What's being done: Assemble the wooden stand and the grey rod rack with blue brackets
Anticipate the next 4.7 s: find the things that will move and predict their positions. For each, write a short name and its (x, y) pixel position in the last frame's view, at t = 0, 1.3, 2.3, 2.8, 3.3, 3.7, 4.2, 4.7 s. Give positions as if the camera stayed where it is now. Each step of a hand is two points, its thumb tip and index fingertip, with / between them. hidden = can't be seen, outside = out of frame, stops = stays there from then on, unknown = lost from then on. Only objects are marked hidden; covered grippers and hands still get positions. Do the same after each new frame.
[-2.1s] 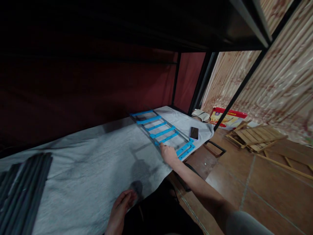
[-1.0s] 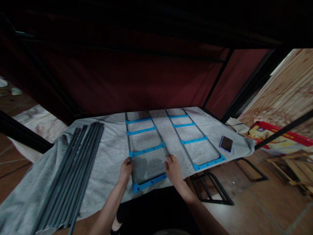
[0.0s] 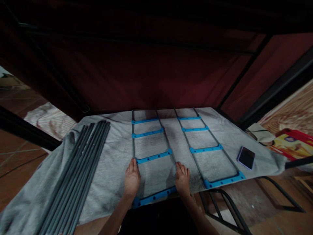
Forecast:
grey ladder frame with blue brackets: (151, 147) (145, 148) (146, 150) (146, 150) (143, 152) (145, 151) (141, 154) (137, 165)
grey metal rod: hidden hidden hidden (89, 177) (148, 155) (163, 165) (196, 146) (205, 125)
left hand: (136, 170)/(135, 160) (127, 171)/(128, 161) (103, 179)/(103, 171) (92, 181)/(93, 177) (137, 181)/(139, 172) (125, 173)/(125, 168) (120, 178)/(118, 171) (111, 197)/(111, 188)
right hand: (179, 173)/(176, 164) (163, 150)/(161, 144) (167, 157)/(167, 150) (168, 163)/(168, 156) (158, 164)/(157, 159) (165, 162)/(164, 161) (191, 147)/(195, 146) (190, 132)/(194, 129)

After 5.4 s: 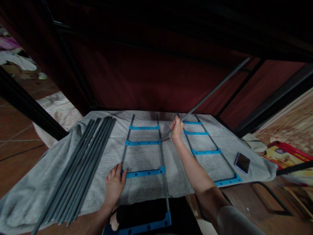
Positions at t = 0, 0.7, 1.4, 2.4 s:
grey metal rod: (197, 107) (187, 100) (181, 94) (170, 94)
right hand: (177, 116)/(176, 125) (166, 116)/(167, 125) (161, 115)/(165, 124) (156, 115)/(161, 122)

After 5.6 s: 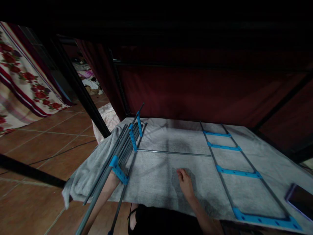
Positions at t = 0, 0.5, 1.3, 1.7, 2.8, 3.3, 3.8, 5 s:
grey ladder frame with blue brackets: (126, 155) (126, 155) (126, 155) (126, 155) hidden hidden (116, 154) hidden
grey metal rod: hidden hidden (186, 184) (199, 165) (177, 137) (176, 137) (176, 136) (173, 137)
right hand: (180, 175)/(176, 173) (180, 174)/(177, 172) (209, 179)/(206, 174) (208, 165)/(207, 164) (176, 136)/(178, 138) (177, 136)/(178, 138) (177, 136)/(178, 138) (182, 141)/(182, 141)

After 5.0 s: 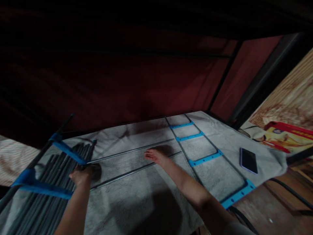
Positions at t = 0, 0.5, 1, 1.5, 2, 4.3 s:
grey ladder frame with blue brackets: (199, 149) (197, 149) (201, 149) (209, 149) (206, 147) hidden
grey metal rod: (138, 170) (138, 170) (138, 170) (132, 172) stops
right hand: (149, 151)/(149, 151) (224, 158)/(221, 153) unknown

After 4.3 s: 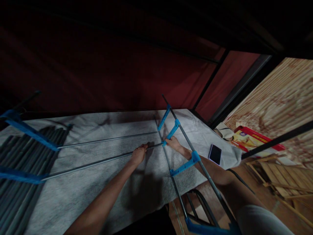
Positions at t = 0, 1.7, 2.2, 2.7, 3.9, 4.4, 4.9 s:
grey metal rod: (113, 138) (111, 139) (109, 139) (108, 139) (106, 140) (106, 140) (104, 143)
left hand: (145, 151)/(148, 147) (141, 137)/(144, 134) (141, 135)/(144, 133) (141, 136)/(144, 135) (140, 136)/(143, 135) (139, 137)/(143, 135) (67, 167)/(69, 161)

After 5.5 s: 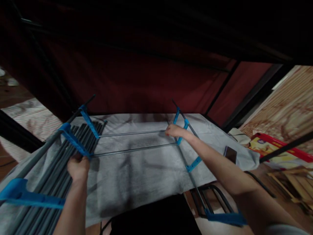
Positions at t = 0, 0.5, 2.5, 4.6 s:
grey ladder frame with blue brackets: (59, 163) (59, 161) (67, 166) (67, 164)
left hand: (87, 157)/(82, 155) (91, 155)/(89, 157) (93, 161)/(88, 157) unknown

